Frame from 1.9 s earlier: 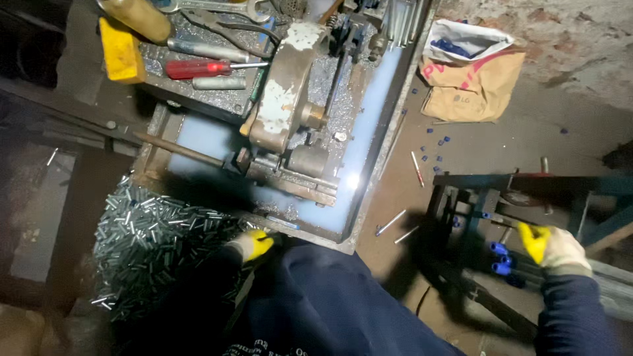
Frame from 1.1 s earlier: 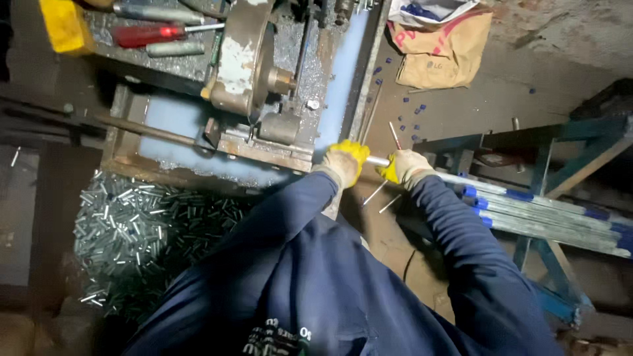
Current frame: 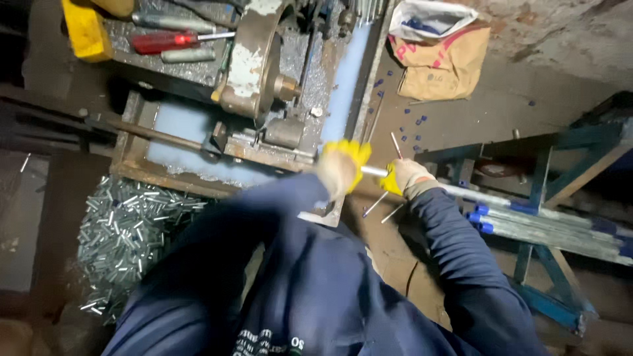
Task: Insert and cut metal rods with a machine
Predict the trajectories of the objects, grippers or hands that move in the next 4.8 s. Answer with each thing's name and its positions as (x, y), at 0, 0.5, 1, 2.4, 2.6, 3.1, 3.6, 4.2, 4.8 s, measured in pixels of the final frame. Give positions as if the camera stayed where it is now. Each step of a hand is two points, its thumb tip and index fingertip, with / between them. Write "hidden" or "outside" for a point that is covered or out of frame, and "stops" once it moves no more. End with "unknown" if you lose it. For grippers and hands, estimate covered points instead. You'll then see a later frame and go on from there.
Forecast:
long silver metal rod with blue bands: (465, 193) (462, 194) (466, 183) (460, 183) (455, 179) (448, 186) (414, 175) (440, 182) (382, 178)
left hand: (355, 169)/(352, 166) (349, 163)/(345, 164) (350, 170)/(335, 155) (335, 174)/(313, 156) (325, 153)/(301, 134) (328, 139)/(333, 114) (330, 166)/(323, 136) (282, 192)/(281, 186) (222, 203)/(226, 205)
right hand: (384, 175)/(390, 172) (378, 171)/(385, 170) (375, 154)/(376, 160) (371, 164)/(375, 165) (364, 161)/(369, 161) (329, 160)/(336, 151) (411, 66)/(405, 44) (401, 179)/(404, 176) (375, 179)/(383, 178)

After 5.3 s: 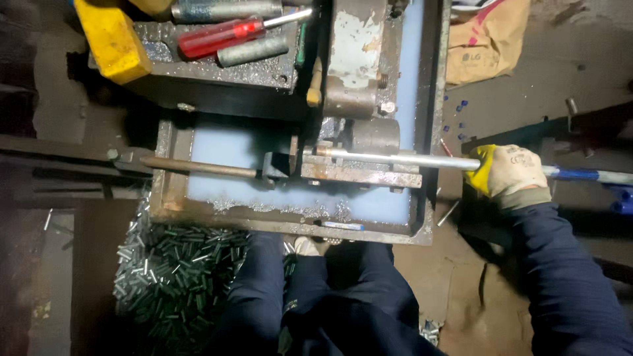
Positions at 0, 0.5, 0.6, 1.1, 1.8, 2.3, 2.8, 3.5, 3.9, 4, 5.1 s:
long silver metal rod with blue bands: (465, 164) (497, 158) (503, 158) (528, 165) (518, 159) (511, 157) (513, 147) (519, 153) (522, 147) (529, 145) (518, 156)
left hand: (283, 229)/(282, 231) (371, 260)/(371, 258) (424, 211)/(426, 204) (439, 164)/(423, 146) (444, 156)/(430, 148) (445, 155)/(433, 153) (448, 149)/(431, 146) (448, 150)/(432, 152) (454, 144)/(437, 140) (455, 142)/(436, 139) (446, 149)/(434, 149)
right hand: (469, 170)/(477, 154) (497, 171)/(509, 158) (522, 170)/(529, 157) (545, 180)/(549, 168) (533, 174)/(549, 162) (541, 176)/(547, 162) (505, 165)/(535, 152) (524, 167)/(531, 160) (535, 164)/(533, 154) (540, 163)/(539, 143) (549, 160)/(545, 161)

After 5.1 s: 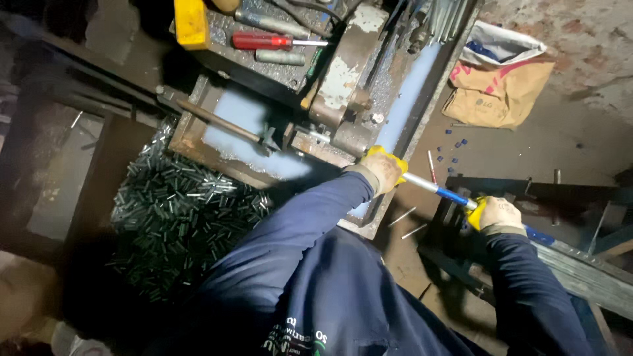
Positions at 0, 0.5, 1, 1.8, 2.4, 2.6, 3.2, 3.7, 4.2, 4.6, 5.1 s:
right hand: (480, 210)/(479, 211) (462, 199)/(478, 191) (459, 206)/(464, 208) (487, 223)/(499, 218) (477, 215)/(484, 211) (477, 225)/(483, 221) (471, 210)/(474, 209) (477, 215)/(476, 211) (457, 204)/(470, 198) (450, 208)/(458, 207) (458, 204)/(466, 203)

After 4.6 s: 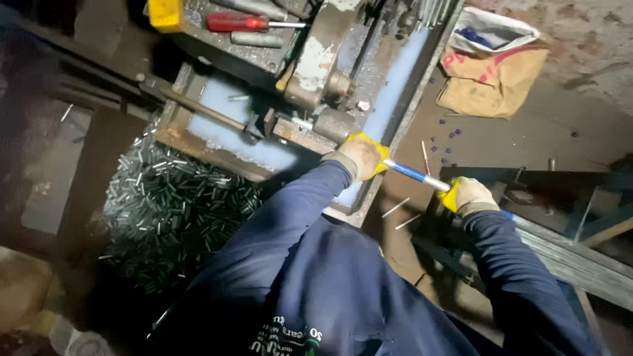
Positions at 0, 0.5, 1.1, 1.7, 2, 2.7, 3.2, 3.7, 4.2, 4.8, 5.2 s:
long silver metal rod with blue bands: (447, 188) (458, 179) (454, 193) stops
right hand: (444, 196)/(452, 195) (452, 192)/(460, 191) (462, 204)/(468, 201) (468, 202)/(469, 200) (451, 199)/(462, 190) (451, 196)/(456, 192) (457, 195)/(466, 190) (463, 215)/(475, 199) (461, 215)/(475, 200) (456, 192)/(473, 189) (456, 205)/(464, 203)

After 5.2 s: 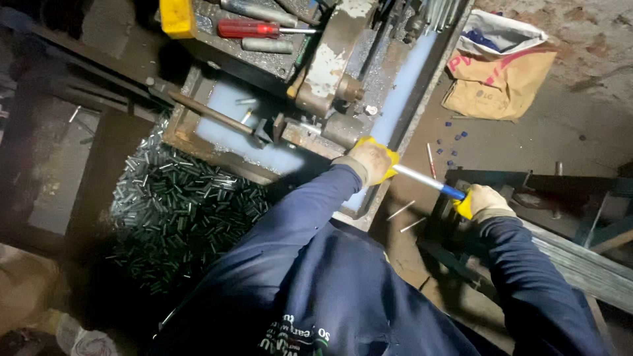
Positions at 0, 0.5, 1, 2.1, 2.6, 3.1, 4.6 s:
right hand: (456, 209)/(463, 207) (462, 199)/(466, 196) (480, 214)/(493, 210) (474, 214)/(490, 206) (474, 211)/(484, 203) (461, 210)/(472, 210) (474, 214)/(494, 212)

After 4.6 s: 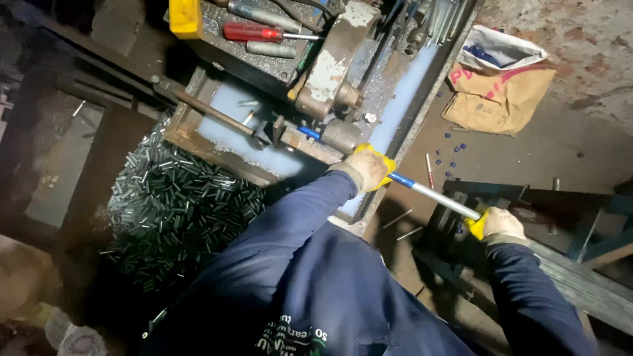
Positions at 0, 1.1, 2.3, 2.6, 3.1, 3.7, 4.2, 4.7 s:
right hand: (464, 224)/(484, 223) (461, 215)/(469, 213) (485, 245)/(496, 232) (469, 226)/(488, 222) (478, 227)/(486, 224) (466, 218)/(481, 216) (472, 220)/(484, 217) (498, 223)/(507, 228)

